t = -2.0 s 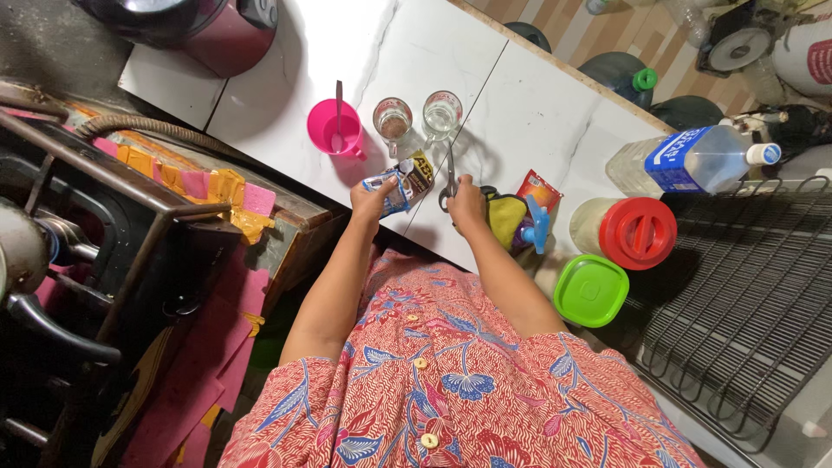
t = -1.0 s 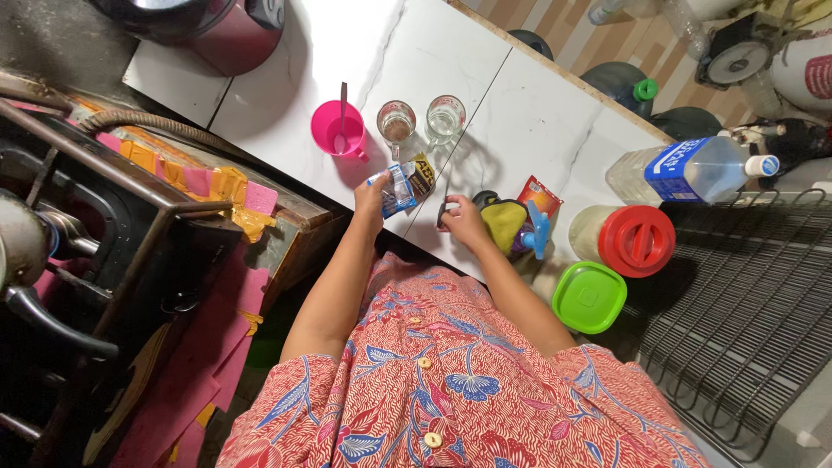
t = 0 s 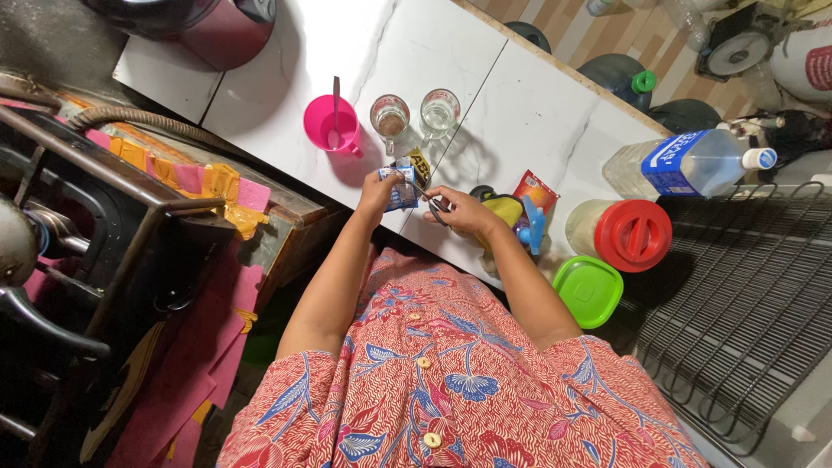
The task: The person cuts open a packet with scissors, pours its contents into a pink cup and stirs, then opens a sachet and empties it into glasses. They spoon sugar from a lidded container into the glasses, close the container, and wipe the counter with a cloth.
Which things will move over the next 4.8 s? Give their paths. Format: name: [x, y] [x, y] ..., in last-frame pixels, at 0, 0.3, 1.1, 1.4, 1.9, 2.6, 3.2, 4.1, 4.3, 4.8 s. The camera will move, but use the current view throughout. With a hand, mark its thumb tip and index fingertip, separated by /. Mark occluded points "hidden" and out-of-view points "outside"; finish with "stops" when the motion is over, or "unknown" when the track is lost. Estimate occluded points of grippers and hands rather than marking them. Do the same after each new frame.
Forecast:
blue and white sachet: [400, 187] [400, 187] [398, 196] [379, 197] [354, 162] [318, 94] [312, 114] [318, 116] stops
black-handled scissors: [426, 196] [429, 199] [417, 190] [447, 193] hidden hidden hidden hidden hidden hidden
left hand: [399, 177]/[403, 178] [400, 176]/[402, 178] [401, 184]/[400, 184] [380, 183]/[383, 184] [349, 155]/[350, 149] [302, 127]/[307, 94] [312, 116]/[307, 107] [313, 122]/[311, 117] stops
right hand: [424, 218]/[424, 199] [425, 218]/[424, 202] [414, 213]/[419, 200] [448, 218]/[451, 204] [401, 175]/[402, 170] [330, 88]/[321, 73] [313, 113]/[318, 107] [329, 112]/[321, 109] [329, 112]/[331, 115] [330, 110]/[331, 112]

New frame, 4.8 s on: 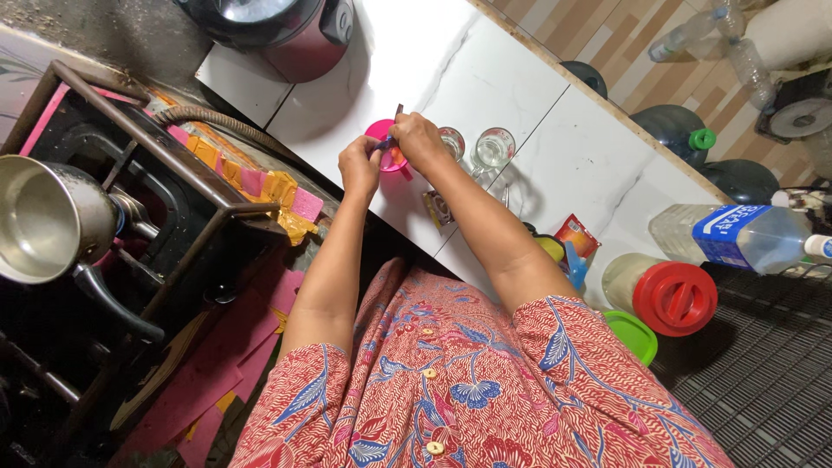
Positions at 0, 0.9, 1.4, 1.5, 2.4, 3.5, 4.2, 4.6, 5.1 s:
right hand: [397, 136]/[398, 138] [387, 156]/[375, 125] [386, 142]/[382, 130] [386, 144]/[382, 131] [390, 136]/[386, 139] [393, 140]/[389, 140] [394, 144]/[384, 141] [378, 140]/[383, 136] [386, 138]/[375, 130]

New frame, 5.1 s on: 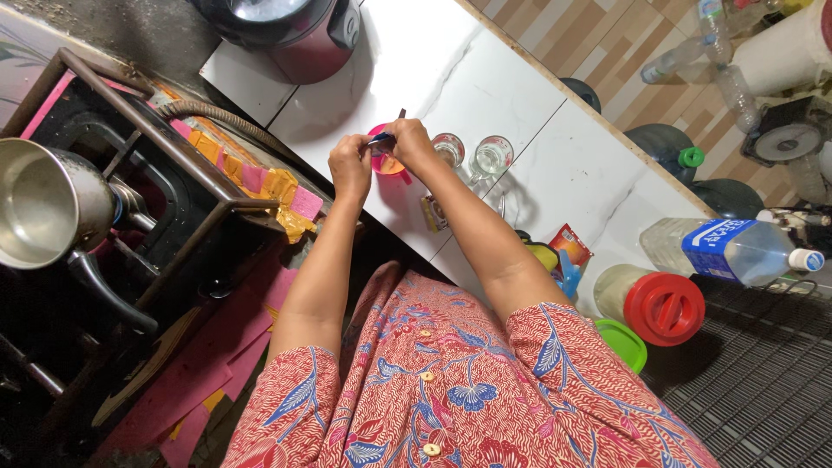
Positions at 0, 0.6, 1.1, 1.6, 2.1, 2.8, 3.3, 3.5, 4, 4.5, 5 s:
blue and white sachet: [381, 142] [378, 140] [376, 136] [375, 141] [377, 138] [374, 141] [373, 139] [369, 136] [371, 136] [358, 133] [368, 133]
left hand: [367, 146]/[370, 139] [367, 145]/[368, 139] [365, 143]/[365, 136] [368, 144]/[368, 139] [370, 148]/[377, 130] [365, 143]/[370, 129] [364, 144]/[367, 128] [359, 140]/[361, 124] [362, 132]/[362, 120] [365, 132]/[365, 131] [365, 135]/[367, 129]

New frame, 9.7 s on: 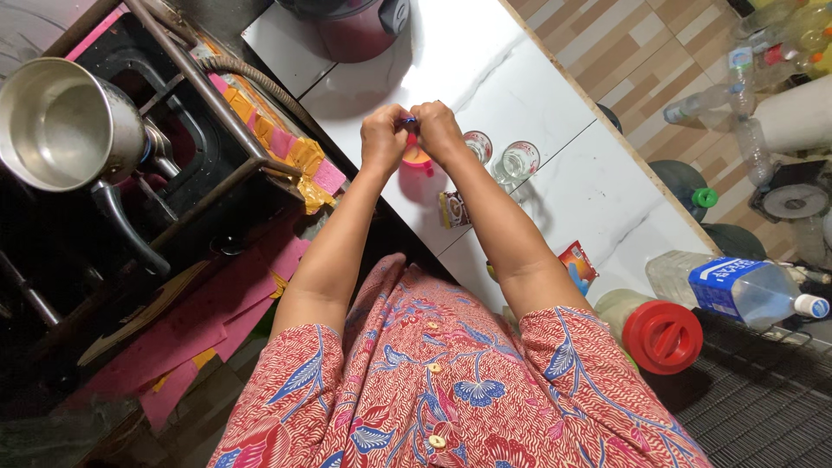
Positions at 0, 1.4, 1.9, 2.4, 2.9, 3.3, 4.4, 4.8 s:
blue and white sachet: [410, 122] [421, 123] [419, 130] [440, 107] [518, 159] [534, 208] [506, 208] [493, 199]
brown and yellow coffee sachet: [454, 208] [454, 208] [454, 208] [454, 208] [454, 208] [485, 216] [476, 204] [474, 199]
left hand: [403, 126]/[406, 119] [401, 160]/[387, 133] [403, 162]/[390, 138] [400, 172]/[393, 150] [471, 238]/[465, 198] [468, 225]/[469, 198] [482, 235]/[460, 187] [479, 228]/[455, 182]
right hand: [417, 123]/[414, 123] [430, 125]/[430, 122] [434, 125]/[433, 124] [424, 125]/[434, 113] [516, 163]/[512, 163] [534, 211]/[540, 199] [498, 215]/[503, 197] [496, 200]/[497, 194]

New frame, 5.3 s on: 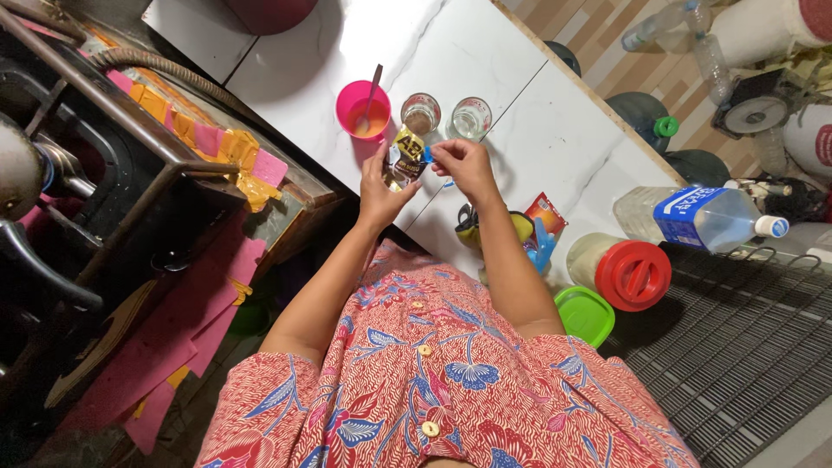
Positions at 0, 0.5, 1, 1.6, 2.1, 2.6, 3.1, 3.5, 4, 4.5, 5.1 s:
blue and white sachet: [426, 155] [421, 155] [415, 156] [414, 158] [405, 153] [396, 149] [388, 145] [381, 152] [384, 150] hidden hidden
brown and yellow coffee sachet: [406, 159] [401, 159] [395, 157] [389, 152] [384, 150] [382, 138] [373, 136] [366, 145] [367, 145] [373, 143] [373, 141]
small blue wrapper strip: [449, 183] [449, 183] [449, 183] [449, 183] [449, 183] [449, 183] [449, 183] [444, 181] [409, 150] hidden hidden
left hand: [418, 186]/[383, 141] [412, 183]/[385, 142] [413, 179]/[380, 142] [406, 172]/[372, 139] [402, 169]/[368, 141] [405, 157]/[367, 120] [411, 152]/[354, 111] [403, 161]/[348, 118] [403, 159]/[347, 123] [399, 155]/[354, 119] [406, 154]/[356, 120]
right hand: [436, 150]/[434, 151] [421, 161]/[423, 156] [415, 161]/[417, 150] [408, 165]/[408, 153] [404, 162]/[406, 155] [404, 146]/[406, 139] [451, 155]/[452, 156] [444, 172]/[451, 171] [419, 145]/[422, 149] [391, 154]/[395, 150] [388, 165]/[390, 151]

